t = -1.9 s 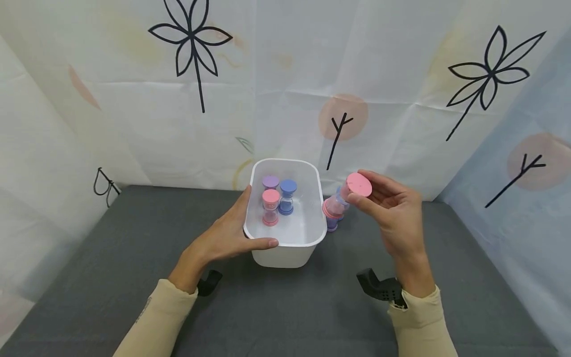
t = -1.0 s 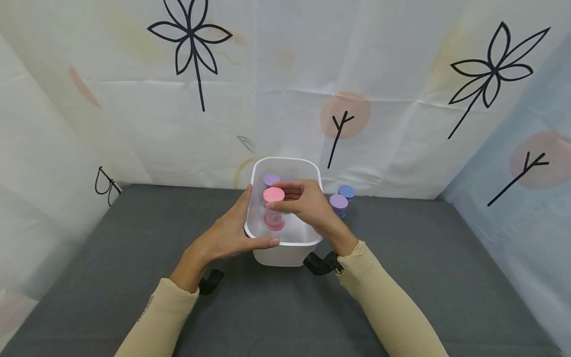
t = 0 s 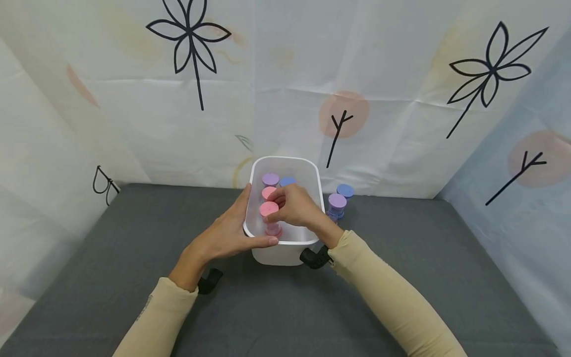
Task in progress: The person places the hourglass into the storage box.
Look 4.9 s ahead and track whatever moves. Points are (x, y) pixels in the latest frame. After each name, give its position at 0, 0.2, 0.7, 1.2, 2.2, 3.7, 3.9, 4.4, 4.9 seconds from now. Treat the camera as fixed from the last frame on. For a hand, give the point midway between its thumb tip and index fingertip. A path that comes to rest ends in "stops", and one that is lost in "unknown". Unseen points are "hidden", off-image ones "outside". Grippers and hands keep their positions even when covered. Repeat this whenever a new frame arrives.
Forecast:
purple hourglass: (335, 210) (335, 210) (335, 210) (335, 210) (335, 210) (334, 211) (339, 207) (360, 190) (338, 194)
right hand: (264, 212) (264, 213) (264, 210) (290, 192) (348, 196) (332, 201) (339, 196) (365, 182) (345, 189)

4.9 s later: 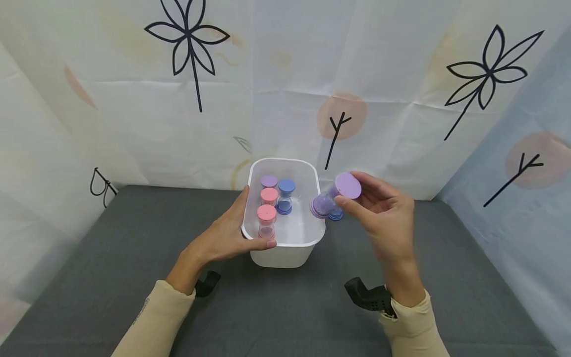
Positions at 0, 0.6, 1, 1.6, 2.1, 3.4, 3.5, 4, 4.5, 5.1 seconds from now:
purple hourglass: (335, 195) (284, 220) (270, 227) stops
blue hourglass: (335, 212) (335, 212) (335, 212) (335, 212) (335, 212) (335, 212) (335, 212) (335, 212) (340, 203) (347, 195)
right hand: (343, 190) (279, 213) (263, 222) (264, 229) (264, 231) (306, 198) (313, 194) (352, 181) (343, 192) (350, 186)

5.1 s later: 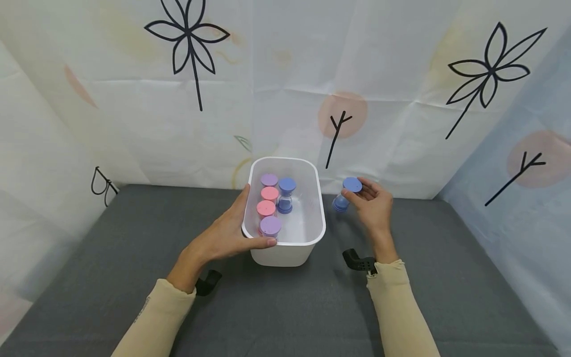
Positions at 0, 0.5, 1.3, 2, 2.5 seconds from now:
blue hourglass: (347, 194) (359, 176) (294, 207) (290, 214) (289, 221)
right hand: (350, 185) (369, 169) (296, 198) (283, 206) (282, 215)

